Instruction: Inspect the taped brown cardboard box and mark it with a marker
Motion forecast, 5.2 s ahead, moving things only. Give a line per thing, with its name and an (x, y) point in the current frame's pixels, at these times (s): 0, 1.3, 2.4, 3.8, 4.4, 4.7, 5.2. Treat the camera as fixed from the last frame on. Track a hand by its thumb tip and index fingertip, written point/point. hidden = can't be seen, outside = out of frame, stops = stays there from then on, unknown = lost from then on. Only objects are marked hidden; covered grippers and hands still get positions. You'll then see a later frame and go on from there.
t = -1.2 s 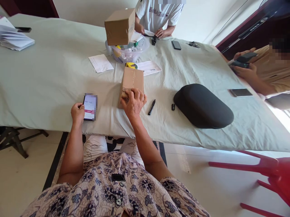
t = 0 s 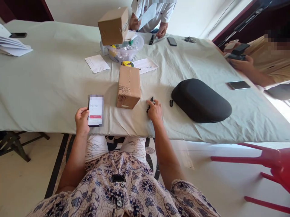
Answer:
smartphone with lit timer screen: (95, 111) (89, 113) (118, 113) (87, 109) stops
black marker pen: (150, 104) (122, 104) (146, 107) (151, 107) stops
left hand: (89, 111)/(87, 109) (84, 113)/(83, 109) (111, 114)/(108, 112) (81, 110)/(79, 108) (105, 103)/(99, 92) (125, 97)/(125, 88) (123, 96)/(125, 90)
right hand: (151, 106)/(147, 101) (122, 105)/(123, 103) (143, 110)/(144, 107) (135, 115)/(135, 111) (132, 102)/(140, 92) (128, 97)/(130, 92) (135, 98)/(134, 92)

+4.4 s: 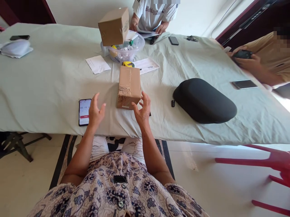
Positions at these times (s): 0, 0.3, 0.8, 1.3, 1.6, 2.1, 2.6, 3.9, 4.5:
taped brown cardboard box: (129, 87) (128, 86) (127, 87) (122, 86) (127, 90) (126, 92) (125, 93) (124, 91) (122, 91)
left hand: (105, 104)/(99, 93) (125, 98)/(125, 89) (123, 97)/(125, 91) (117, 100)/(118, 93) (115, 104)/(113, 100) (122, 103)/(119, 95) (119, 103)/(119, 98) (115, 104)/(115, 100) (112, 105)/(115, 106)
right hand: (132, 103)/(140, 92) (127, 98)/(130, 92) (135, 99)/(134, 93) (133, 107)/(132, 102) (137, 106)/(136, 103) (137, 106)/(135, 103) (139, 110)/(137, 105) (129, 110)/(128, 111) (134, 110)/(132, 111)

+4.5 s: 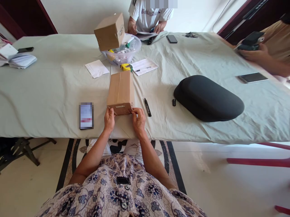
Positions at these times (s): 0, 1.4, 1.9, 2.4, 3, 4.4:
taped brown cardboard box: (121, 93) (122, 105) (122, 106) (123, 106) (126, 104) (124, 99)
left hand: (111, 108)/(114, 108) (113, 112)/(98, 98) (111, 117)/(105, 103) (112, 119)/(110, 109) (111, 112)/(102, 101) (116, 112)/(101, 98)
right hand: (134, 112)/(131, 113) (131, 110)/(136, 105) (141, 108)/(144, 106) (143, 110)/(142, 109) (147, 108)/(144, 109) (141, 112)/(143, 108)

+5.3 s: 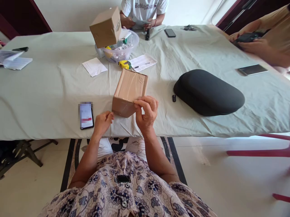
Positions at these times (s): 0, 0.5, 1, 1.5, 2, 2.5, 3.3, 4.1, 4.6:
taped brown cardboard box: (130, 93) (124, 93) (122, 94) (124, 95) (124, 101) (121, 103) (120, 103) (125, 104) (124, 104)
left hand: (112, 112)/(113, 117) (123, 106)/(109, 90) (109, 107)/(105, 94) (129, 128)/(114, 103) (122, 121)/(114, 109) (116, 124)/(109, 110) (107, 121)/(100, 110) (105, 114)/(103, 104) (103, 106)/(100, 97)
right hand: (137, 104)/(133, 103) (130, 108)/(127, 108) (126, 116)/(118, 116) (122, 118)/(121, 109) (130, 113)/(128, 112) (143, 104)/(141, 104) (148, 102)/(147, 102) (148, 105)/(147, 101) (148, 106)/(146, 101)

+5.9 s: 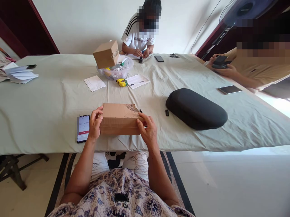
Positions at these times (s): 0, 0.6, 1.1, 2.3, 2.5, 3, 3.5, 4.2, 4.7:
left hand: (102, 116)/(101, 115) (118, 122)/(111, 116) (114, 121)/(107, 114) (103, 138)/(98, 128) (103, 131)/(98, 124) (103, 118)/(100, 114) (104, 124)/(100, 117) (114, 125)/(105, 118) (111, 123)/(105, 117)
right hand: (138, 120)/(139, 114) (123, 123)/(134, 119) (136, 121)/(137, 118) (137, 113)/(137, 107) (135, 113)/(135, 107) (136, 117)/(136, 111) (139, 114)/(141, 119) (125, 123)/(134, 116) (132, 121)/(136, 116)

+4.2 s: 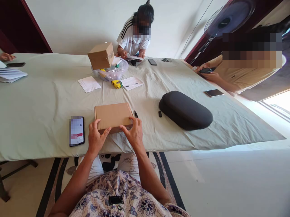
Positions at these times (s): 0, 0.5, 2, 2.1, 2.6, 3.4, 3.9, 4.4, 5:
taped brown cardboard box: (114, 118) (114, 117) (115, 122) (116, 122) (117, 124) (115, 122) (115, 120) (114, 121) (114, 126)
left hand: (109, 127)/(100, 119) (106, 125)/(100, 119) (100, 127)/(91, 118) (101, 128)/(94, 120) (105, 129)/(96, 119) (111, 128)/(95, 120) (105, 127)/(94, 118) (103, 130)/(93, 120) (97, 131)/(86, 119)
right hand: (120, 125)/(129, 118) (127, 123)/(130, 117) (132, 124)/(133, 122) (131, 125)/(134, 119) (129, 127)/(138, 117) (118, 128)/(135, 115) (134, 123)/(135, 116) (135, 126)/(137, 118) (133, 123)/(135, 115)

